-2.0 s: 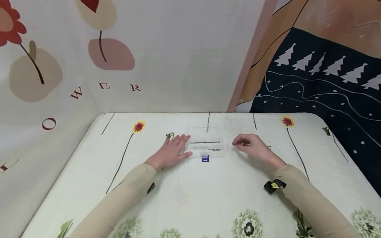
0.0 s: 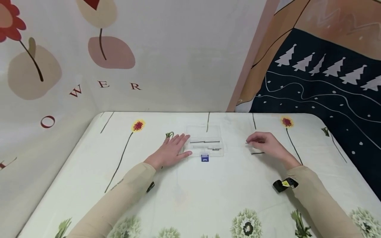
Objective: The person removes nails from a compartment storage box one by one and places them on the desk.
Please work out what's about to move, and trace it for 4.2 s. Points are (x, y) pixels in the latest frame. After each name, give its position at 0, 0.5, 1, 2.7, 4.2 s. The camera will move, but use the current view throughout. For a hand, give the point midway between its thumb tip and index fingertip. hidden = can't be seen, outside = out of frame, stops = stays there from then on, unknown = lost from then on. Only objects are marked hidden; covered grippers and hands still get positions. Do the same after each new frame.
right hand: (244, 142) (232, 141) (222, 141) (193, 144) (195, 145)

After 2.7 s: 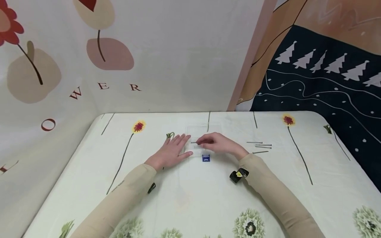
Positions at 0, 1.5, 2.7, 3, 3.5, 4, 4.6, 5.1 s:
thin gray metal nail: hidden (200, 145) (208, 142) (214, 142) (224, 144) (237, 146) (257, 146) (265, 149)
right hand: (194, 144) (196, 145) (205, 141) (211, 142) (220, 143) (233, 145) (253, 146) (262, 147)

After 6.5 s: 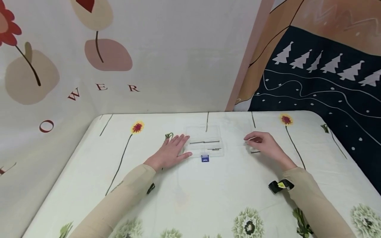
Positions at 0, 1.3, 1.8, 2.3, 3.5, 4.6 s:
right hand: (242, 141) (217, 143) (213, 145) (211, 146) stops

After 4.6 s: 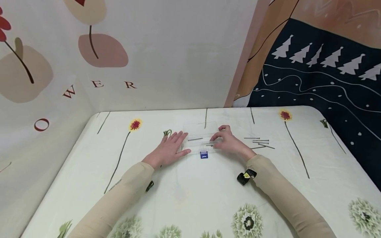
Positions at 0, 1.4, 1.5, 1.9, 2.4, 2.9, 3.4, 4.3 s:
thin gray metal nail: (208, 143) (211, 141) (212, 141) (213, 139) (217, 137) (221, 132) (230, 135) (251, 140)
right hand: (208, 144) (208, 145) (208, 144) (209, 141) (211, 136) (216, 135) (226, 138) (246, 144)

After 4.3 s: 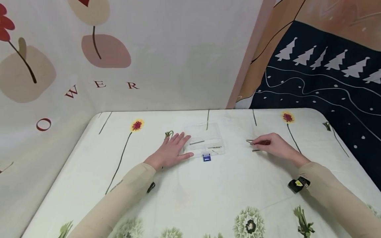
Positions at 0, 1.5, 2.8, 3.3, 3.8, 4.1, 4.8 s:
right hand: (249, 146) (263, 144) (237, 140) (223, 141) (211, 143) (204, 143) (194, 144)

